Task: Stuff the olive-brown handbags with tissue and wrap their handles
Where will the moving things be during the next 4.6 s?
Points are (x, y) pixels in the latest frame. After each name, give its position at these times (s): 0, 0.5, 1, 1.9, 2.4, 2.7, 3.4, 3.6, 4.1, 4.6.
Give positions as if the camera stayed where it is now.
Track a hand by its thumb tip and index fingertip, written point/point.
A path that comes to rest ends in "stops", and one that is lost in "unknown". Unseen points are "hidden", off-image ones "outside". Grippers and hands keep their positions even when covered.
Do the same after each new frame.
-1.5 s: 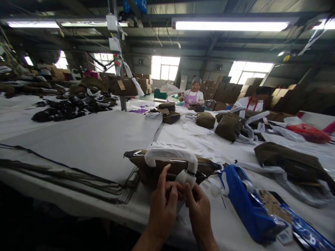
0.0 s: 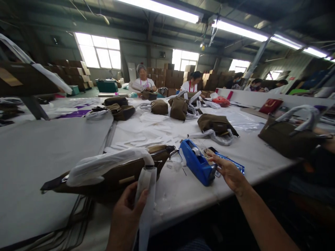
olive-brown handbag: (116, 178) (114, 174) (115, 173) (118, 174) (121, 174) (120, 174) (119, 173) (120, 173) (122, 172) (124, 172)
white tissue strap wrap: (146, 201) (146, 197) (146, 197) (145, 199) (144, 196) (144, 196) (149, 188) (147, 196) (146, 191) (145, 204)
left hand: (148, 187)/(143, 183) (148, 186)/(142, 182) (148, 185)/(143, 182) (146, 186)/(144, 181) (147, 186)/(145, 181) (144, 187)/(145, 182) (151, 186)/(146, 181) (147, 184)/(145, 182) (148, 184)/(142, 183) (141, 197)/(141, 192)
right hand: (212, 154)/(207, 159) (222, 168)/(218, 170) (217, 171)/(216, 174) (165, 194)/(165, 198) (147, 174)/(152, 164) (148, 173)/(158, 178) (141, 178)/(147, 173) (149, 200)/(147, 193) (148, 223)/(145, 220) (144, 215)/(144, 218)

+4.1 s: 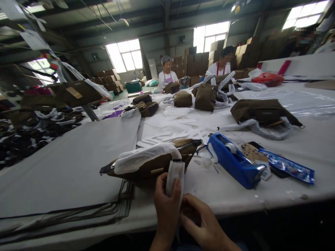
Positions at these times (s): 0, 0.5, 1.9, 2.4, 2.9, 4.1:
white tissue strap wrap: (175, 185) (175, 196) hidden hidden hidden (171, 204)
left hand: (177, 179)/(171, 177) (171, 190)/(170, 184) unknown
right hand: (179, 215)/(176, 212) (175, 207)/(175, 210) (255, 151)/(249, 155) (271, 172)/(266, 174) (258, 185)/(258, 186) (178, 198)/(184, 203)

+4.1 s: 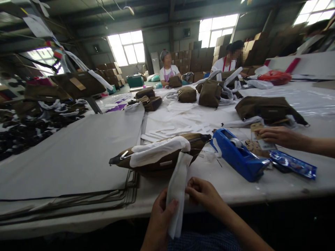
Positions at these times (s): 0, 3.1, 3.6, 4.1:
white tissue strap wrap: (178, 192) (191, 158) stops
right hand: (184, 187)/(190, 192) (278, 106)/(275, 106) (252, 175)/(256, 179) (184, 207)/(179, 195)

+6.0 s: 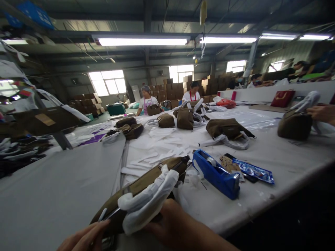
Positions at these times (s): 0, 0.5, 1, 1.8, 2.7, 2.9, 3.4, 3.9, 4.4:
olive-brown handbag: (141, 195) (137, 198) (134, 188) (134, 188) (134, 188) (134, 188) (134, 188) (140, 186) (141, 194)
white tissue strap wrap: (170, 187) (170, 187) (170, 187) (170, 187) (170, 187) (170, 187) (170, 187) (177, 201) (184, 202)
brown paper hang tag: hidden hidden hidden (136, 214) (134, 217) (135, 217) (135, 219) (133, 222) (147, 231)
right hand: (144, 229)/(136, 221) (141, 229)/(136, 221) (140, 219)/(136, 218) (143, 194)/(140, 194) (142, 196)/(138, 198) (142, 196)/(137, 200) (161, 177)/(158, 167) (156, 161)/(152, 150) (150, 158)/(145, 149)

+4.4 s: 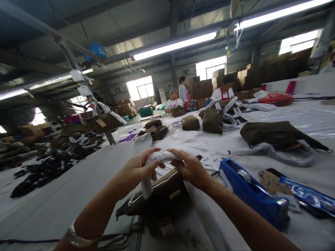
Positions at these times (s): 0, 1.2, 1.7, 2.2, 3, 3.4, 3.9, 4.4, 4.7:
olive-brown handbag: (162, 193) (170, 196) (176, 203) (172, 195) (172, 202) (168, 207) (165, 207) (163, 210) (166, 214)
white tissue strap wrap: (203, 213) (211, 224) (220, 230) (210, 230) (211, 238) (208, 228) (205, 228) (207, 234) (206, 228)
left hand: (163, 160)/(163, 152) (153, 156)/(151, 148) (160, 158)/(165, 162) (157, 175)/(161, 172) (167, 169)/(172, 154) (153, 172)/(154, 156) (148, 160)/(158, 158) (165, 165)/(173, 160) (165, 174)/(162, 149)
right hand: (172, 163)/(167, 154) (200, 183)/(195, 179) (202, 184)/(195, 178) (200, 186)/(194, 182) (186, 176)/(180, 163) (179, 171)/(174, 168) (180, 172)/(175, 166) (181, 171)/(168, 158) (181, 169)/(173, 156)

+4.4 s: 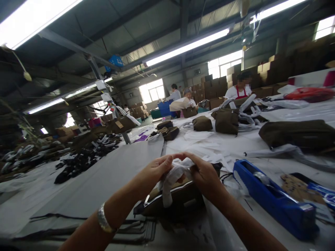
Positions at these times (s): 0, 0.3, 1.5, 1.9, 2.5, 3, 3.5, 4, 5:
olive-brown handbag: (175, 197) (178, 200) hidden hidden (175, 198) (180, 206) (184, 222) (181, 216) (181, 211)
white tissue strap wrap: (217, 224) (216, 218) hidden hidden (199, 203) (204, 209) (209, 215) (214, 221) hidden
white serrated plastic tie: hidden hidden hidden (212, 163) (205, 173) (197, 199) (191, 204) (187, 212) (173, 190)
white serrated plastic tie: hidden hidden hidden hidden hidden hidden hidden (219, 187) (231, 203)
left hand: (177, 159)/(184, 156) (177, 166)/(174, 146) unknown
right hand: (192, 166)/(180, 154) (192, 165)/(184, 152) (215, 165)/(214, 161) (215, 160)/(218, 157) (202, 169)/(199, 166) (207, 211)/(201, 206) (194, 210)/(193, 205) (208, 174)/(206, 177) (180, 194)/(182, 213)

